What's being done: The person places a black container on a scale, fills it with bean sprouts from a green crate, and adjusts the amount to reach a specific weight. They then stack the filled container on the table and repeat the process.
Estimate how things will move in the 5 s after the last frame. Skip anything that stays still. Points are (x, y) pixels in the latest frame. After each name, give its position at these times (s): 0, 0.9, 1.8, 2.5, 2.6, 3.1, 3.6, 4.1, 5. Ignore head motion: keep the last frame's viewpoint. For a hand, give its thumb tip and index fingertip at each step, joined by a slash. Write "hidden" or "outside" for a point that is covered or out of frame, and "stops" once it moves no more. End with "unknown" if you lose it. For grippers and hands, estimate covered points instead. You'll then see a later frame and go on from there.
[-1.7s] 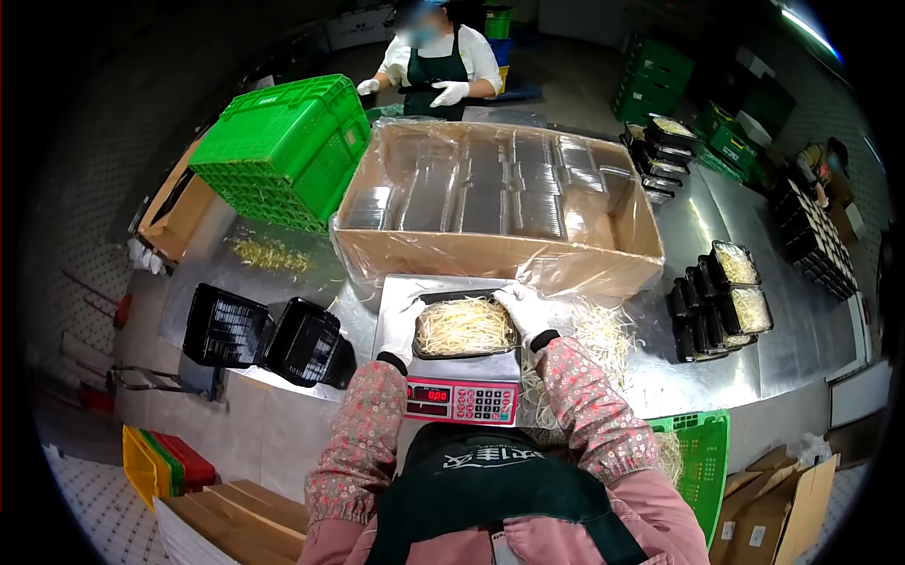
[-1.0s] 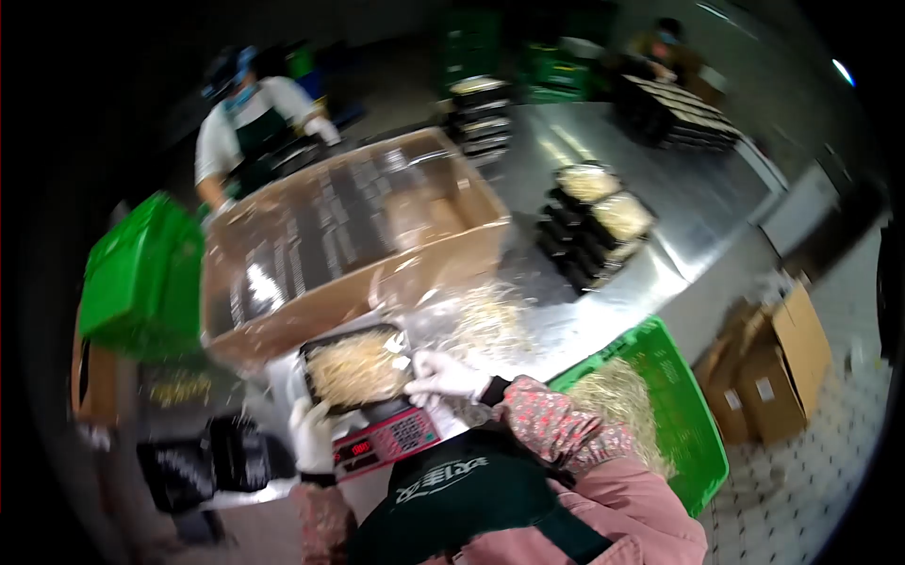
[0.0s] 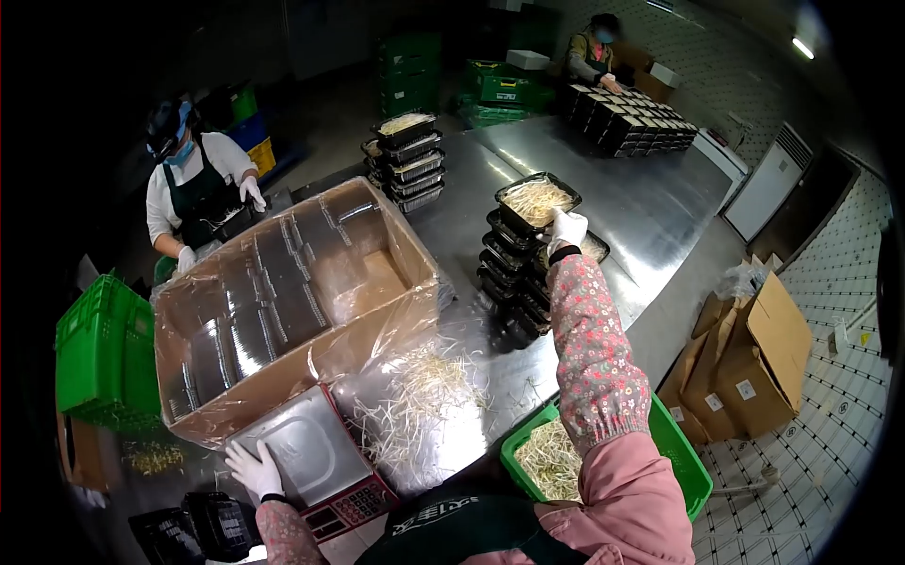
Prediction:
black plastic container: (219, 523) (213, 523) (412, 379) (401, 380) stops
left hand: (259, 444)/(231, 443) (232, 530)/(215, 531) (406, 421)/(412, 411) (599, 497)/(600, 484) (595, 490)/(596, 481) (575, 460)/(574, 457) (580, 437)/(562, 439) (571, 444)/(552, 438) (562, 427)/(553, 422)
right hand: (549, 206)/(563, 210) (510, 341)/(513, 328) (454, 506)/(466, 479) (613, 494)/(635, 503) (609, 492)/(634, 497) (605, 501)/(625, 497) (623, 485)/(652, 468) (572, 453)/(583, 455) (602, 476)/(600, 483)

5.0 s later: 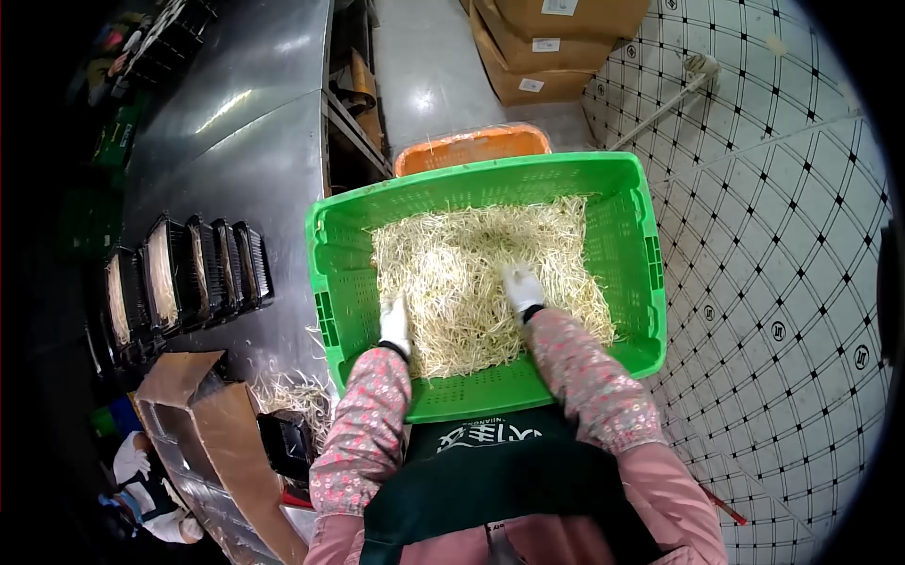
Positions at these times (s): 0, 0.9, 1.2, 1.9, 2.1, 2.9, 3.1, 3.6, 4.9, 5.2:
black plastic container: (286, 442) (286, 442) (286, 442) (286, 442) (286, 442) (286, 442) (286, 442) (286, 442) (275, 454) (278, 519)
handful of bean sprouts: hidden (450, 289) (462, 340) (449, 283) (455, 302) (455, 323) (447, 330) (440, 336) (362, 337) (277, 480)
left hand: (399, 292)/(395, 288) (451, 309)/(428, 281) (456, 371)/(436, 307) (447, 377)/(456, 335) (449, 330)/(444, 266) (447, 360)/(434, 300) (424, 336)/(395, 327) (414, 320)/(417, 323) (269, 489)/(262, 489) (289, 536)/(261, 538)
right hand: (498, 269)/(512, 265) (451, 307)/(453, 263) (491, 364)/(463, 307) (460, 288)/(454, 256) (482, 320)/(455, 253) (481, 312)/(467, 277) (464, 294)/(470, 249) (457, 343)/(435, 295) (392, 379)/(350, 323) (291, 511)/(274, 508)

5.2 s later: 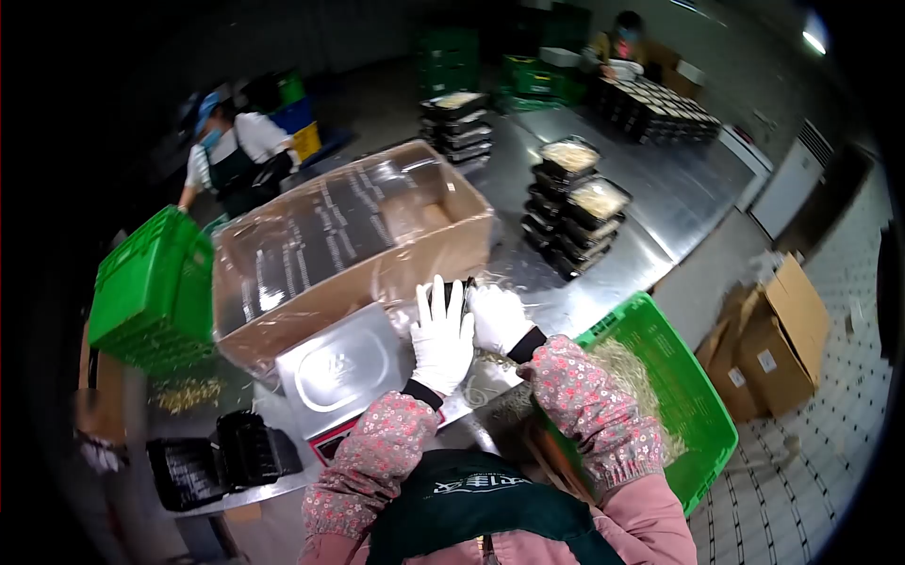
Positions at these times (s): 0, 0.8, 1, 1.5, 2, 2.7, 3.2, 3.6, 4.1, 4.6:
black plastic container: (452, 305) (368, 346) stops
handful of bean sprouts: (471, 304) (374, 345) stops
pinch of bean sprouts: hidden hidden hidden hidden (462, 294) (453, 281) (357, 331) hidden hidden hidden
left hand: (460, 317)/(448, 283) (356, 351)/(341, 328) (330, 354)/(315, 332) (382, 356)/(359, 318) (390, 353)/(362, 318) (364, 349)/(336, 326) (353, 350)/(338, 326) (337, 353)/(310, 327) (380, 357)/(362, 322) (365, 366)/(313, 331)
right hand: (478, 320)/(479, 302) (372, 347)/(349, 319) (411, 290)/(391, 267) (368, 356)/(367, 308) (463, 306)/(457, 270) (458, 282)/(461, 277) (363, 347)/(352, 331) (419, 296)/(411, 277) (407, 326)/(411, 321) (363, 321)/(357, 311)

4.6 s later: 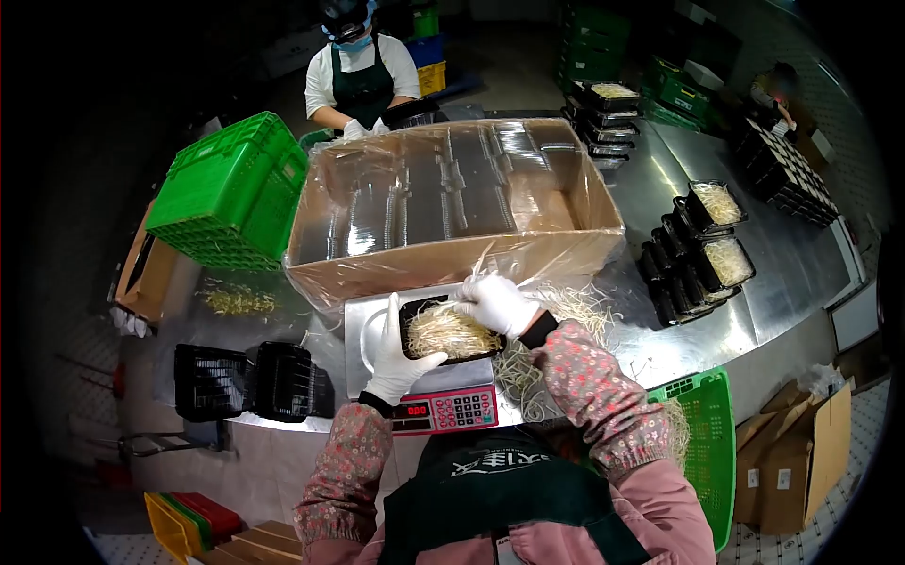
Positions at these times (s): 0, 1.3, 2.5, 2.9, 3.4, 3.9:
clear plastic lid: hidden (487, 180) (502, 180) (426, 305) (452, 329) (448, 331)
left hand: (445, 358)/(399, 299) (458, 333)/(453, 306) (302, 390)/(316, 373) (345, 334)/(346, 309) (373, 315)/(369, 300) (417, 359)/(390, 322)
right hand: (458, 308)/(455, 293) (489, 222)/(488, 209) (511, 169)/(507, 164) (462, 288)/(452, 248) (437, 357)/(445, 306) (500, 328)/(502, 283)

